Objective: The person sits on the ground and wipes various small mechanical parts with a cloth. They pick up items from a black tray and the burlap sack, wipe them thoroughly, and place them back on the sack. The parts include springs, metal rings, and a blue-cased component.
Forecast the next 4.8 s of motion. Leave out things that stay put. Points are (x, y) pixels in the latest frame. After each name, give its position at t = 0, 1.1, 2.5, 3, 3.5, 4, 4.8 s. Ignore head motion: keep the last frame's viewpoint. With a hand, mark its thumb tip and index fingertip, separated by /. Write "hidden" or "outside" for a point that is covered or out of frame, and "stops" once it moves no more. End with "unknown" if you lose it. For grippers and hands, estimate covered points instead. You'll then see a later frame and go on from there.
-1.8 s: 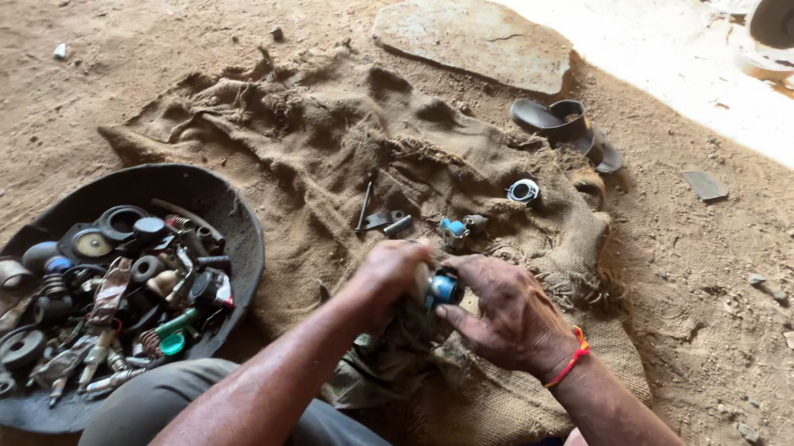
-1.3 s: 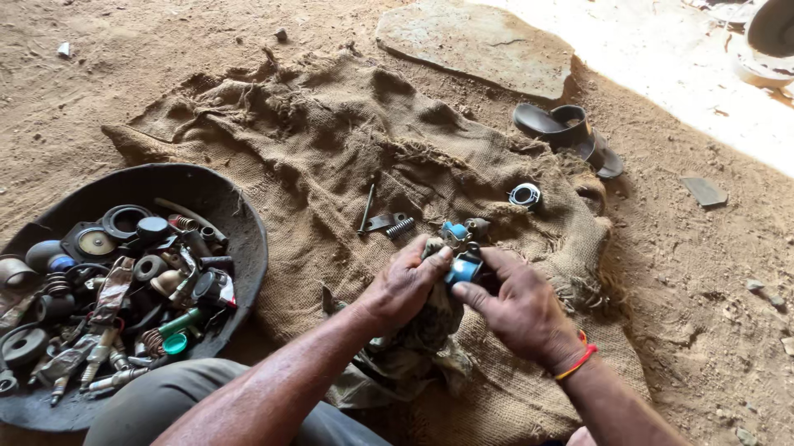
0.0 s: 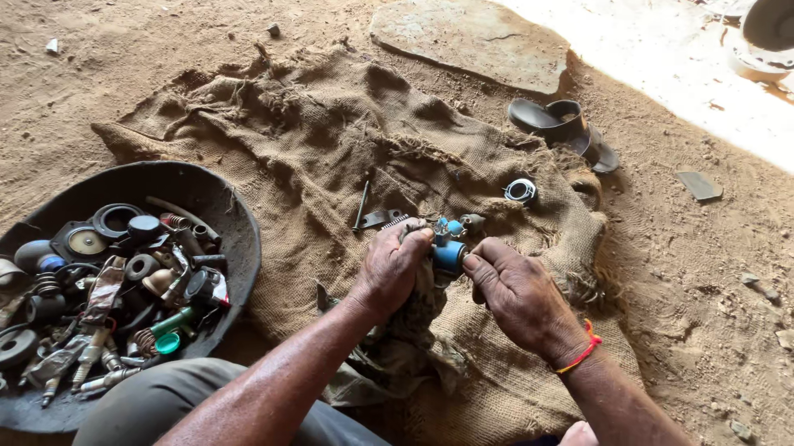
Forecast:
blue-cased metal component: (448, 254) (450, 264) (459, 257) (446, 271) (434, 286) (454, 260) (452, 282)
camouflage wiping cloth: (403, 332) (391, 345) (404, 332) (396, 347) (397, 337) (402, 314) (397, 348)
left hand: (428, 233)/(426, 248) (432, 238)/(422, 243) (419, 220)/(434, 252) (442, 247)/(439, 244) (407, 230)/(418, 253) (375, 211)/(398, 228) (442, 256)/(451, 248)
right hand: (472, 259)/(482, 279) (475, 256)/(464, 295) (456, 262)/(453, 265) (466, 266)/(435, 295) (422, 309)/(432, 288) (446, 277)/(451, 269) (450, 299)/(459, 295)

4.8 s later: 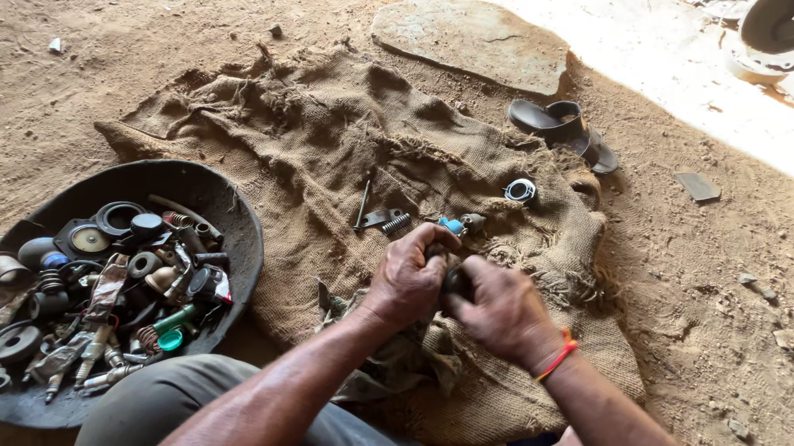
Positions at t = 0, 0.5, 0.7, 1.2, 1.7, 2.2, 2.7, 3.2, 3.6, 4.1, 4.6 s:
blue-cased metal component: (454, 280) (452, 272) (466, 252) (422, 228) (445, 240) (464, 262) (484, 286) (439, 245) (433, 258) (438, 287) (464, 273)
camouflage wiping cloth: (399, 344) (363, 312) (391, 318) (412, 326) (450, 274) (444, 285) (447, 319) (491, 256) (474, 269) (461, 270) (463, 307)
left hand: (444, 254)/(453, 246) (353, 173)/(355, 176) (429, 218)/(428, 253) (407, 211)/(424, 225) (438, 239)/(444, 223) (454, 256)/(466, 242) (476, 284)/(489, 276) (421, 221)/(427, 241) (423, 232)/(432, 239) (443, 258)/(449, 274) (463, 250)/(470, 263)
right hand: (452, 297)/(461, 293) (454, 285)/(472, 276) (462, 274)/(469, 243) (436, 289)/(432, 285) (475, 265)/(463, 247) (463, 259)/(466, 257) (499, 254)/(495, 280) (595, 205)/(560, 208) (520, 224)/(494, 235) (459, 265)/(463, 264) (485, 268)/(480, 266)

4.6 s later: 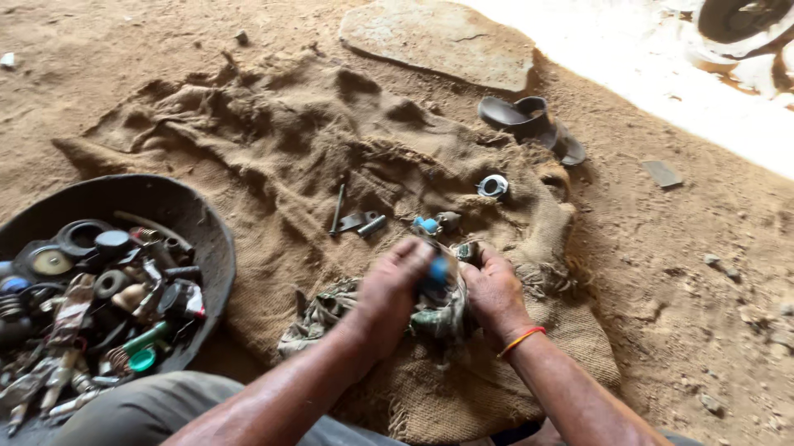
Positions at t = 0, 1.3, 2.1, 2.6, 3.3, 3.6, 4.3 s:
blue-cased metal component: (435, 270) (400, 258) (411, 267) (382, 239) hidden hidden hidden
camouflage wiping cloth: (440, 304) (427, 274) (480, 277) (391, 270) (396, 269) (402, 269) (400, 263)
left hand: (433, 248)/(440, 260) (395, 232)/(426, 257) (390, 235)/(426, 261) (380, 221)/(425, 238) (381, 233)/(425, 244) (387, 240)/(426, 252) (396, 238)/(432, 249)
right hand: (460, 265)/(455, 263) (434, 264)/(419, 257) (543, 212)/(520, 223) (372, 317)/(394, 240) (373, 332)/(403, 236) (374, 325)/(417, 240) (380, 316)/(411, 247)

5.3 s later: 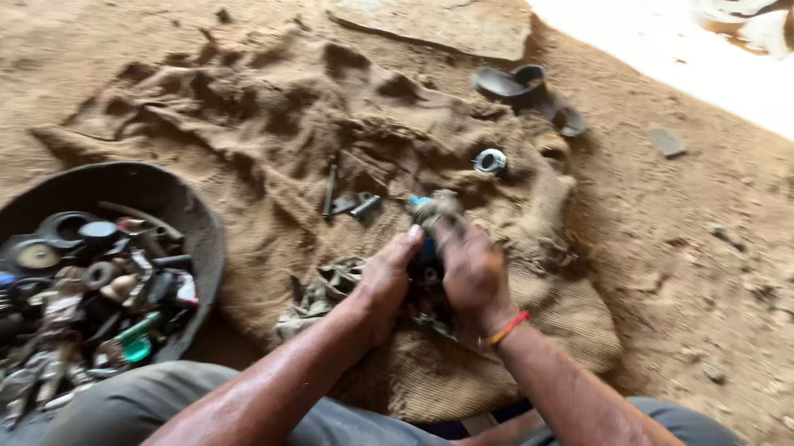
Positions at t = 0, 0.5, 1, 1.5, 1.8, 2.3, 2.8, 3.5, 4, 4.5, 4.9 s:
blue-cased metal component: (428, 253) (398, 235) (393, 221) (401, 229) (412, 234) (398, 241) (390, 231) (389, 238) (407, 260) (397, 225) (388, 227)
camouflage wiping cloth: (434, 235) (452, 253) (449, 255) (442, 257) (440, 259) (417, 261) (415, 264) (415, 271) (426, 270) (455, 249) (437, 257)
left hand: (415, 231)/(436, 250) (392, 211)/(409, 210) (365, 202)/(400, 209) (388, 214)/(396, 201) (407, 225)/(406, 212) (410, 236)/(393, 225) (407, 234)/(392, 221) (408, 240)/(393, 227) (421, 251)/(406, 236) (380, 209)/(395, 212) (370, 188)/(389, 216)
right hand: (447, 222)/(444, 214) (512, 193)/(497, 197) (493, 197)/(476, 213) (479, 201)/(455, 209) (479, 202)/(454, 210) (398, 304)/(428, 243) (420, 312)/(420, 279) (428, 331)/(430, 301) (414, 313)/(413, 283) (501, 209)/(492, 215) (498, 198)/(486, 194)

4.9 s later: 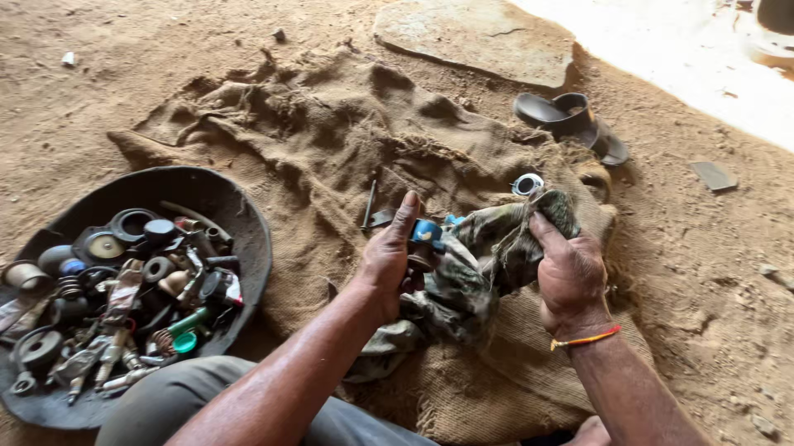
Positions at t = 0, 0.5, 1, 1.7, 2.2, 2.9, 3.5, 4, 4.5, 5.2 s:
blue-cased metal component: (424, 240) hidden hidden (425, 250) (453, 290) (457, 265) (439, 262) (416, 245) (429, 251) (449, 261)
camouflage wiping cloth: (471, 273) (428, 275) (436, 274) (473, 264) (463, 271) (469, 304) (458, 284) (452, 266) (462, 267) (482, 274)
left hand: (411, 203)/(424, 231) (409, 201)/(437, 233) (418, 212)/(446, 235) (409, 220)/(430, 233) (447, 237)/(458, 275) (478, 265)/(474, 284) (464, 269)/(462, 278) (463, 286)/(458, 295) (465, 289)/(463, 296) (472, 285)/(471, 274)
right hand: (536, 218)/(524, 214) (418, 317)/(437, 275) (430, 314)/(435, 280) (541, 210)/(508, 214) (463, 265)/(451, 255) (473, 252)/(479, 257) (472, 250)/(456, 242) (476, 275)/(444, 262) (480, 272)/(456, 266) (513, 251)/(495, 245)

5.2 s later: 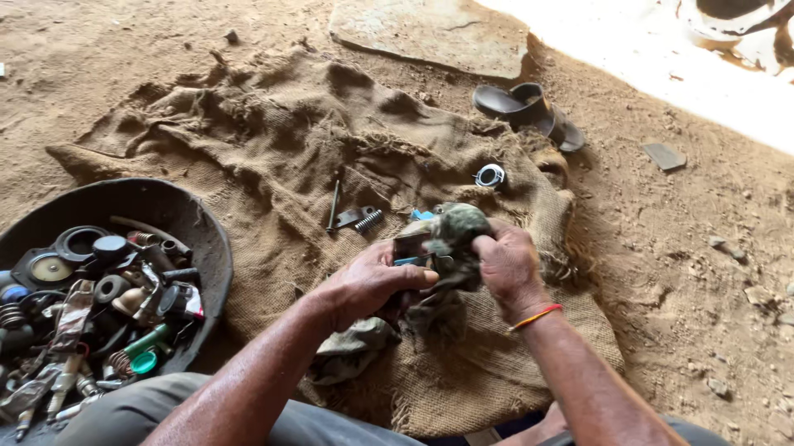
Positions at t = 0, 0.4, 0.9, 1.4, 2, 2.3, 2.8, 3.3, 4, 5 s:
blue-cased metal component: (409, 255) (348, 198) (386, 230) (394, 242) (401, 252) (418, 273) (450, 289) (413, 259) (432, 279) (366, 221)
camouflage wiping cloth: (444, 266) (418, 283) (433, 261) (457, 252) (437, 247) (438, 277) (451, 258) (447, 280) (454, 276) (442, 273)
left hand: (432, 277)/(434, 267) (377, 214)/(362, 224) (404, 237)/(410, 219) (420, 254)/(414, 250) (409, 269)/(400, 245) (415, 290)/(410, 268) (435, 318)/(448, 302) (407, 277)/(414, 238) (435, 296)/(445, 254) (355, 210)/(357, 199)
right hand: (475, 241)/(457, 236) (519, 223)/(541, 193) (391, 303)/(392, 301) (491, 191)/(487, 197) (416, 246)/(405, 237) (422, 247)/(421, 240) (456, 258)/(457, 257) (427, 251)/(422, 242) (443, 234)/(448, 237) (461, 229)/(454, 229)

